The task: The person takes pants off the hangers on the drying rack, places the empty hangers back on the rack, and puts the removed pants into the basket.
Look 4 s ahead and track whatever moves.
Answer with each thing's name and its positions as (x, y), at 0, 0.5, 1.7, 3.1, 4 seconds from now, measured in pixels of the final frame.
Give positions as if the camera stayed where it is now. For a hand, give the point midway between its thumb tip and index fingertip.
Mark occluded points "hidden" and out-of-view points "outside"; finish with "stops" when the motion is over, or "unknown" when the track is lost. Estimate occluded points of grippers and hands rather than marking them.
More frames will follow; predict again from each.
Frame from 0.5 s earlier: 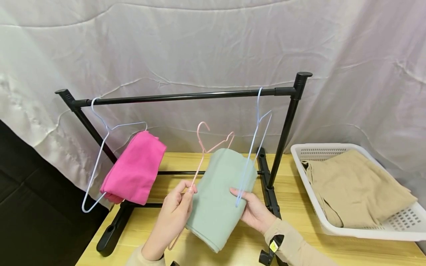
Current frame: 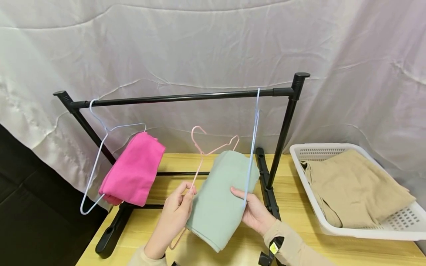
pink wire hanger: (201, 163) (195, 166) (188, 169) (186, 172) (182, 169)
left hand: (197, 191) (192, 191) (183, 190) (183, 192) (180, 188)
right hand: (231, 187) (233, 187) (242, 193) (238, 202) (239, 206)

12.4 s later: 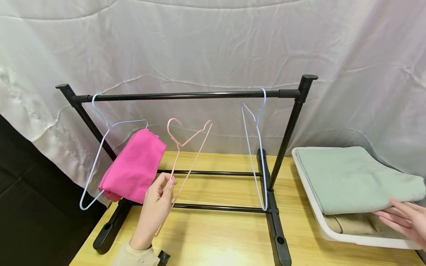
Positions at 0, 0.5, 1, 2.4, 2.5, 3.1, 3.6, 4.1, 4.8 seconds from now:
pink wire hanger: (185, 158) (186, 158) (185, 158) (184, 148) (184, 146) (187, 137) (192, 129) (196, 124) (200, 133)
left hand: (177, 181) (178, 181) (177, 181) (177, 172) (178, 171) (181, 161) (185, 153) (191, 146) (196, 153)

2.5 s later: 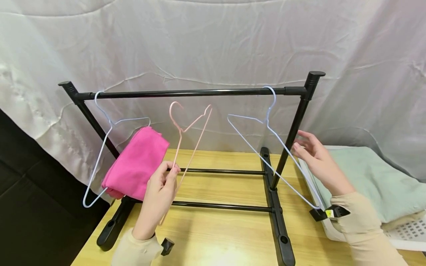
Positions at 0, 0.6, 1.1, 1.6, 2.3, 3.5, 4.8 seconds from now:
pink wire hanger: (187, 145) (190, 135) (195, 127) (199, 122) (203, 131) (202, 136) (202, 136)
left hand: (181, 169) (184, 159) (189, 151) (194, 144) (199, 152) (188, 155) (126, 148)
right hand: (297, 138) (286, 137) stops

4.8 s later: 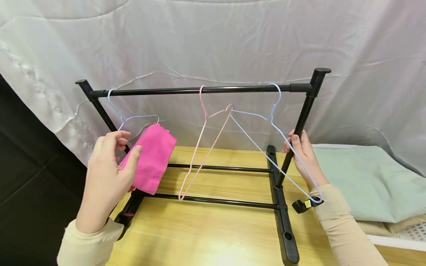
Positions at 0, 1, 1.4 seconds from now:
left hand: (137, 142) (111, 147) (114, 150)

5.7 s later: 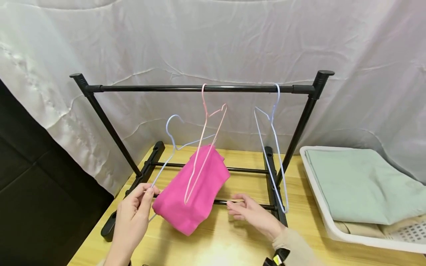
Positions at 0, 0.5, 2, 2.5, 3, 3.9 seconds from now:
bright pink pants: (192, 190) (199, 192) (203, 196) (201, 198) (200, 201) (206, 206)
light blue wire hanger: (177, 162) (185, 167) (185, 171) (180, 169) (174, 174) (179, 175)
left hand: (158, 189) (166, 197) (167, 200) (165, 199) (162, 201) (167, 201)
right hand: (231, 199) (208, 193) (207, 189) (205, 191) (207, 194) (215, 202)

